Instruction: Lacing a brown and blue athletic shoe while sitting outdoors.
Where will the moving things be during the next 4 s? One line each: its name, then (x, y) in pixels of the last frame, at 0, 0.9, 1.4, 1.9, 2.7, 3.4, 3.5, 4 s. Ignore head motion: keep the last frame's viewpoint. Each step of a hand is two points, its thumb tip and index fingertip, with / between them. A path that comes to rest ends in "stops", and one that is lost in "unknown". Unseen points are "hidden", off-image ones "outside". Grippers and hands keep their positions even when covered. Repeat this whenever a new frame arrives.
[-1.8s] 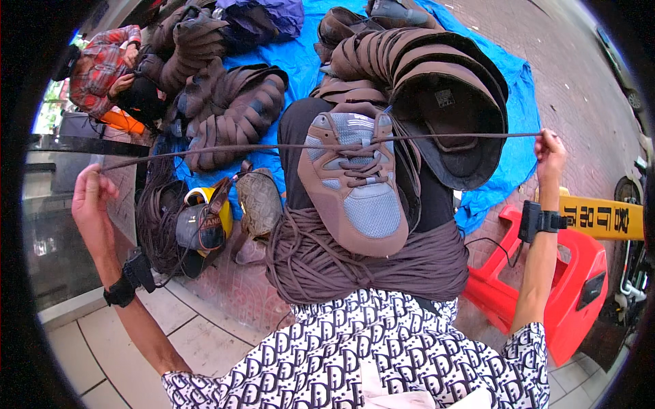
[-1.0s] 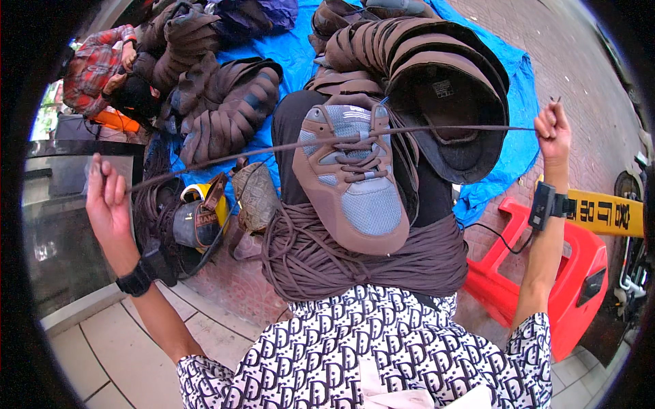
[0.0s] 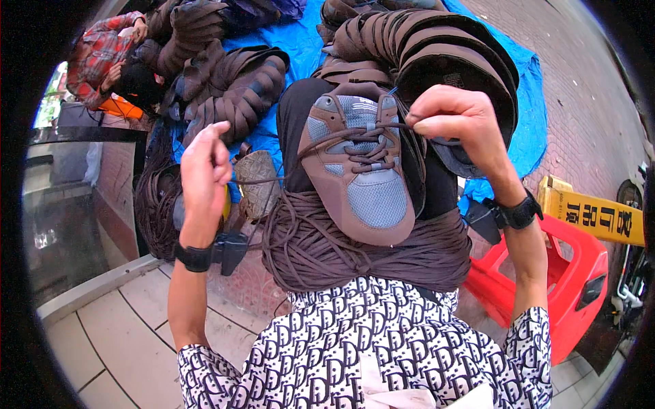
brown and blue shoe upper: (358, 167) (350, 170) (348, 171) (339, 168) (343, 168) (350, 170) (348, 170) (354, 171)
brown shoelace: (363, 141) (359, 150) (352, 153) (341, 140) (346, 146) (352, 148) (349, 148) (361, 150)
left hand: (212, 128)/(228, 123) (339, 156)/(334, 151) (295, 120)/(298, 135) (141, 161)/(149, 157) (140, 151)/(153, 146) (270, 102)/(296, 102) (264, 101)/(292, 101) (339, 140)/(340, 133)
right hand: (426, 130)/(421, 123) (377, 141)/(375, 136) (376, 148)/(374, 142) (364, 138)/(372, 132) (385, 143)/(378, 128) (377, 136)/(369, 122) (375, 136)/(366, 121) (376, 139)/(373, 129)

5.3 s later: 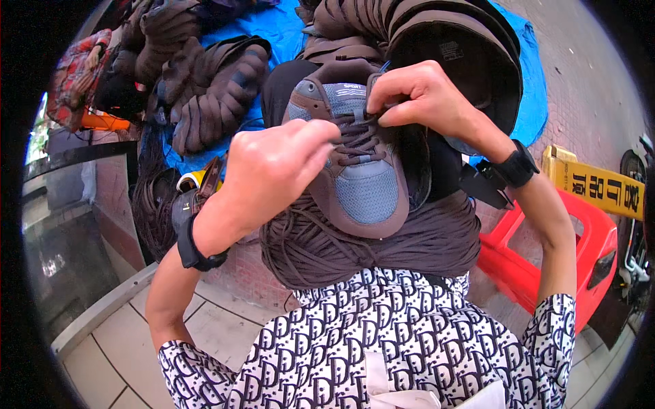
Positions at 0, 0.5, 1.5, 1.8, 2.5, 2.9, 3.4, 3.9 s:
brown and blue shoe upper: (350, 151) (346, 148) (346, 148) (356, 142) (372, 136) (349, 148) (354, 152) (357, 154)
brown shoelace: (354, 133) (351, 129) (348, 115) (367, 116) (381, 111) (348, 122) (348, 126) (351, 136)
left hand: (320, 144)/(324, 129) (167, 139)/(190, 123) (114, 161)/(122, 144) (105, 165)/(111, 151) (256, 103)/(265, 96) (301, 100)/(299, 92) (327, 112)/(318, 106) (312, 119)/(322, 78)
right hand: (385, 120)/(372, 108) (454, 84)/(445, 74) (593, 87)/(597, 80) (574, 96)/(569, 84) (446, 105)/(429, 85) (350, 95)/(338, 88) (352, 100)/(336, 98) (357, 123)/(324, 103)

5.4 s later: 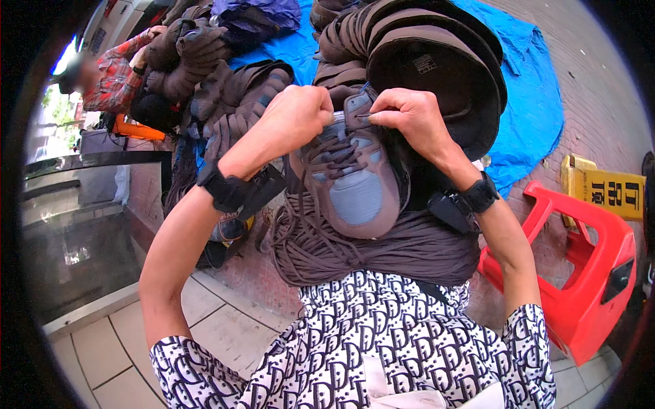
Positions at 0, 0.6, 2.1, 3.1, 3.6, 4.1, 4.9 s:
brown and blue shoe upper: (348, 169) (359, 170) (357, 175) (382, 168) (352, 153) (340, 147) (354, 167)
brown shoelace: (336, 151) (351, 148) (348, 146) (373, 122) (334, 100) (344, 90) (355, 80)
left hand: (331, 115)/(328, 114) (346, 119)/(347, 121) (326, 80)/(331, 68) (334, 153)/(330, 140) (397, 207)/(404, 183) (373, 202)/(379, 191) (332, 66)/(348, 64)
right hand: (372, 119)/(373, 112) (372, 112)/(377, 113) (328, 107)/(335, 111) outside unknown

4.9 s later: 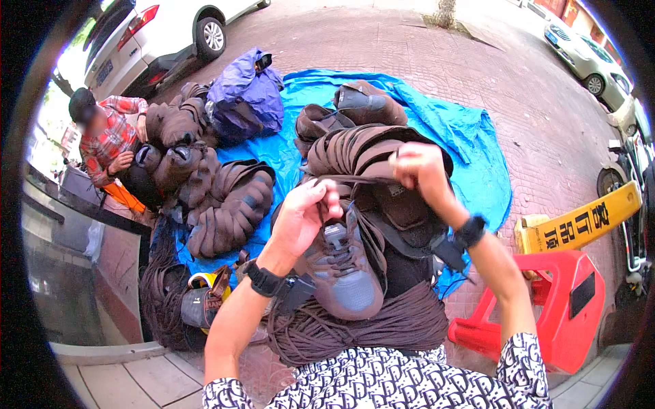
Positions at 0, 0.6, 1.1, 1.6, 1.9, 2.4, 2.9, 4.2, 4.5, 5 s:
brown and blue shoe upper: (342, 264) (342, 267) (340, 268) (341, 269) (336, 267) (334, 264) (343, 268) (380, 233) (413, 219) (436, 215)
brown shoelace: (343, 199) (346, 212) (332, 200) (334, 212) (331, 210) (321, 210) (344, 200) hidden hidden hidden
stack of shoe uppers with blue tie: (370, 240) (370, 240) (370, 240) (370, 240) (370, 240) (370, 240) (370, 240) (338, 253) (351, 221) (357, 209)
left hand: (329, 190)/(338, 187) (339, 199)/(353, 196) (335, 202)/(343, 202) (334, 212)/(335, 206) (328, 205)/(333, 214) (312, 196)/(318, 195) (347, 208)/(344, 196) (336, 206)/(336, 195) (332, 225)/(324, 212) (340, 201)/(339, 196)
right hand: (394, 161)/(398, 170) (350, 214)/(337, 181) (347, 197)/(346, 193) (340, 187)/(337, 183) (342, 193)/(340, 185) (331, 206)/(321, 195) (356, 188)/(338, 169) (389, 194)/(372, 179) (447, 179)/(424, 166) (466, 209)/(457, 192)

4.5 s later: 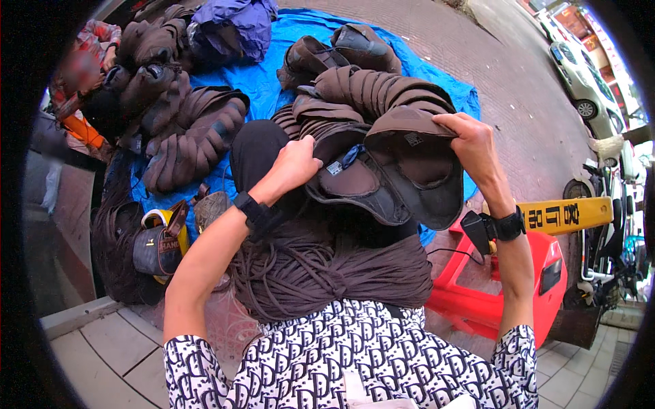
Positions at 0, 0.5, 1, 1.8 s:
brown and blue shoe upper: (414, 166) (424, 170) stops
stack of shoe uppers with blue tie: (340, 158) (352, 146) (345, 149) (340, 154)
left hand: (317, 160)/(309, 145) (333, 134)/(331, 130) (309, 122)/(303, 134) (293, 126)/(306, 139)
right hand: (458, 134)/(438, 115) (456, 171)/(450, 152) (461, 144)/(448, 125) (459, 157)/(455, 134)

